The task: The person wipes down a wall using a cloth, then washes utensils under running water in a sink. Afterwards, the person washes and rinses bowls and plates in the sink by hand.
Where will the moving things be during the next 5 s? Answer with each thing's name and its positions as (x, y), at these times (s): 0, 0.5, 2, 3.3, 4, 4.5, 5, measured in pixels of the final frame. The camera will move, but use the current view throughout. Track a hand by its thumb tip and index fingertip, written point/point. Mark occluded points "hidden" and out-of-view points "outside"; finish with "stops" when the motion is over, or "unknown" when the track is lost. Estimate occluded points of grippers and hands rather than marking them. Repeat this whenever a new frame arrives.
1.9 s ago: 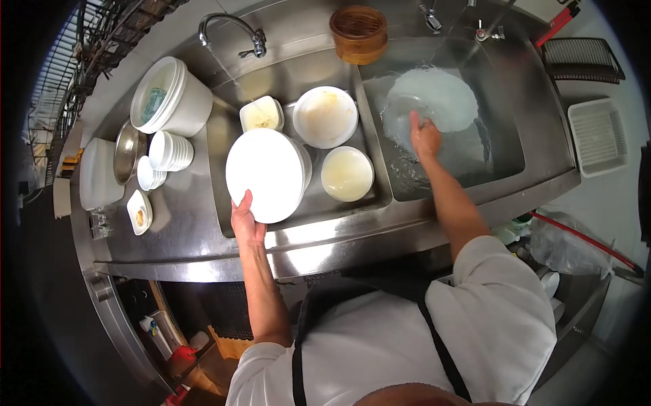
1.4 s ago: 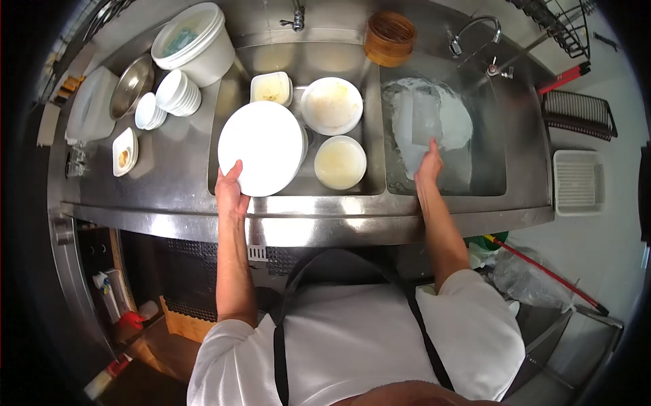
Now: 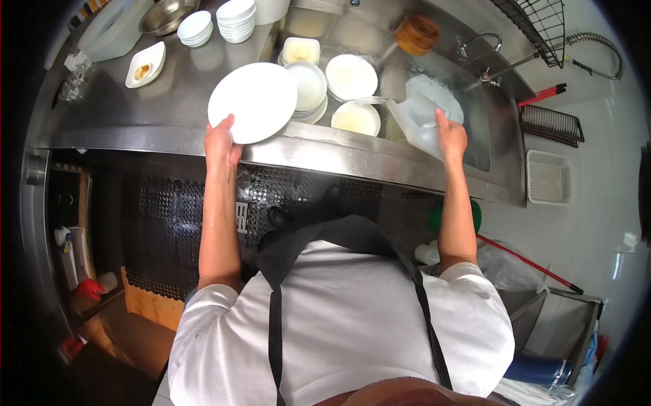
round white plate: (252, 103) (297, 97) (353, 77) stops
translucent plastic jug scoop: (419, 123) (453, 119) (457, 86) (439, 115) (427, 117) (438, 107) (411, 98)
small white sauce dish: (142, 72) (142, 72) (142, 72) (142, 71) (142, 65) (305, 63) (355, 76)
left hand: (231, 115)/(225, 110) (280, 102)/(271, 96) (354, 92)/(340, 94) (139, 69)/(132, 83) (140, 62)/(134, 64) (303, 55)/(302, 56) (356, 70)/(350, 70)
right hand: (436, 112)/(445, 123) (455, 121)/(464, 127) (468, 104)/(476, 114) (422, 128)/(431, 141) (433, 127)/(437, 139) (447, 118)/(444, 120) (440, 108)/(437, 113)

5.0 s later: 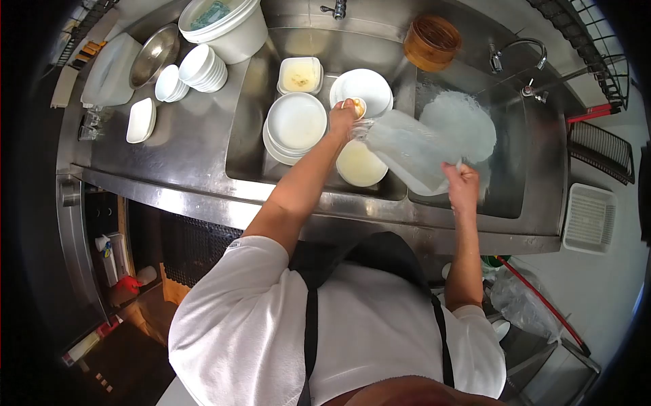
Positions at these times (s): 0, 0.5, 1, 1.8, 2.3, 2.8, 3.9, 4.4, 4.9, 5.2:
translucent plastic jug scoop: (409, 150) (389, 147) (383, 146) (385, 150) (382, 155) (379, 155) (374, 152) (381, 150) (367, 155) (363, 151)
small white sauce dish: (355, 108) (326, 115) (310, 111) (323, 122) (317, 126) (308, 133) (287, 126) (283, 129) (284, 131) (295, 131)
left hand: (353, 102)/(349, 100) (334, 112)/(335, 107) (325, 111)/(327, 101) (339, 112)/(334, 111) (343, 124)/(338, 112) (326, 110)/(333, 121) (322, 116)/(312, 104) (322, 122)/(309, 112) (321, 114)/(314, 115) (324, 124)/(320, 116)
right hand: (447, 165)/(444, 170) (421, 161)/(420, 166) (416, 162)/(413, 165) (417, 166)/(416, 168) (414, 169)/(416, 173) (412, 171)/(411, 173) (408, 167)/(407, 171) (414, 169)/(412, 171) (398, 169)/(401, 173) (397, 164)/(401, 171)

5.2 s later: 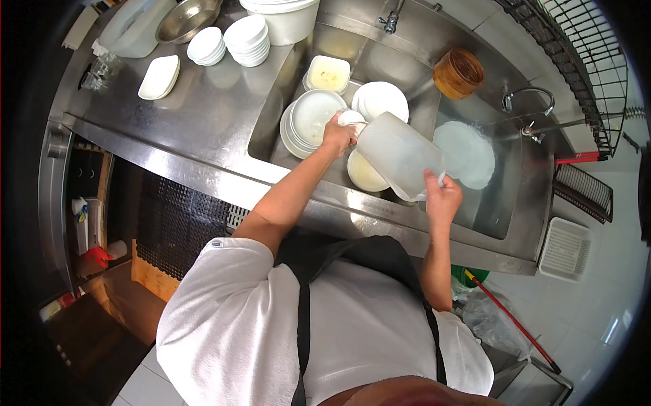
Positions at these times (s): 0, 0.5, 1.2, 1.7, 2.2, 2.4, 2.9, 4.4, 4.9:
translucent plastic jug scoop: (400, 155) (439, 154) (455, 175) (418, 153) (314, 111) (267, 111) (477, 188) (459, 168) (475, 187)
small white sauce dish: (351, 122) (327, 41) (184, 39) hidden hidden hidden hidden hidden hidden
white square dish: (159, 77) (159, 77) (159, 77) (168, 84) (291, 87) (330, 83) (349, 88) (338, 88) (340, 105)
white square dish with orange sauce stains: hidden hidden hidden hidden hidden hidden (327, 76) (342, 117) (336, 138)
left hand: (355, 125)/(350, 117) (323, 47)/(320, 45) (185, 40)/(169, 46) (166, 102)/(164, 99) (276, 105)/(271, 98) (324, 101)/(316, 93) (326, 86)/(322, 71) (316, 95)/(315, 96) (317, 105)/(314, 105)
right hand: (430, 171)/(429, 178) (458, 180)/(452, 181) (476, 202)/(469, 200) (463, 188)/(456, 185) (418, 134)/(424, 142) (384, 134)/(409, 141) (468, 193)/(478, 198) (472, 187)/(466, 190) (468, 170)/(485, 173)

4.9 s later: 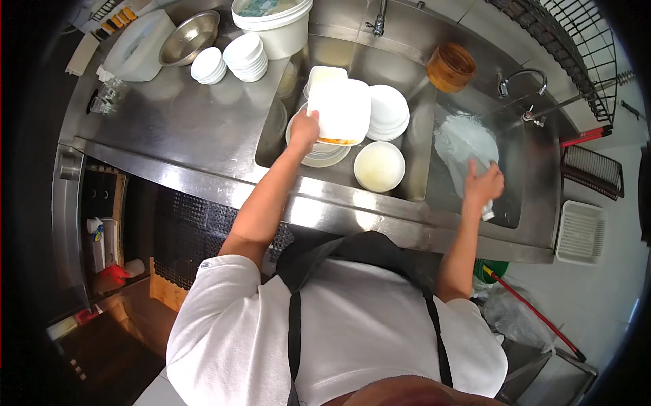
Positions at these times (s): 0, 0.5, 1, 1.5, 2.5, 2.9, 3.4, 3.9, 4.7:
translucent plastic jug scoop: (470, 167) (462, 142) stops
white square dish: (339, 110) (346, 118) (344, 122) (394, 100) (355, 162) hidden hidden hidden hidden
white square dish with orange sauce stains: (338, 141) (344, 150) (343, 153) (333, 117) (341, 130) (337, 130) (336, 128) (345, 129) (337, 123)
left hand: (316, 112)/(314, 112) (323, 114)/(322, 122) (322, 118)/(323, 125) (305, 109)/(309, 113) (322, 113)/(341, 114) (321, 119)/(327, 113) (311, 120)/(319, 119) (317, 120)/(326, 120) (315, 112)/(330, 111)
right hand: (469, 158)/(487, 160) (375, 109)/(376, 117) (368, 98)/(370, 97) (422, 96)/(422, 94) (368, 107)/(366, 110) (335, 123)/(342, 111) (335, 146)/(333, 141) (340, 144)/(335, 137) (341, 120)/(342, 111)

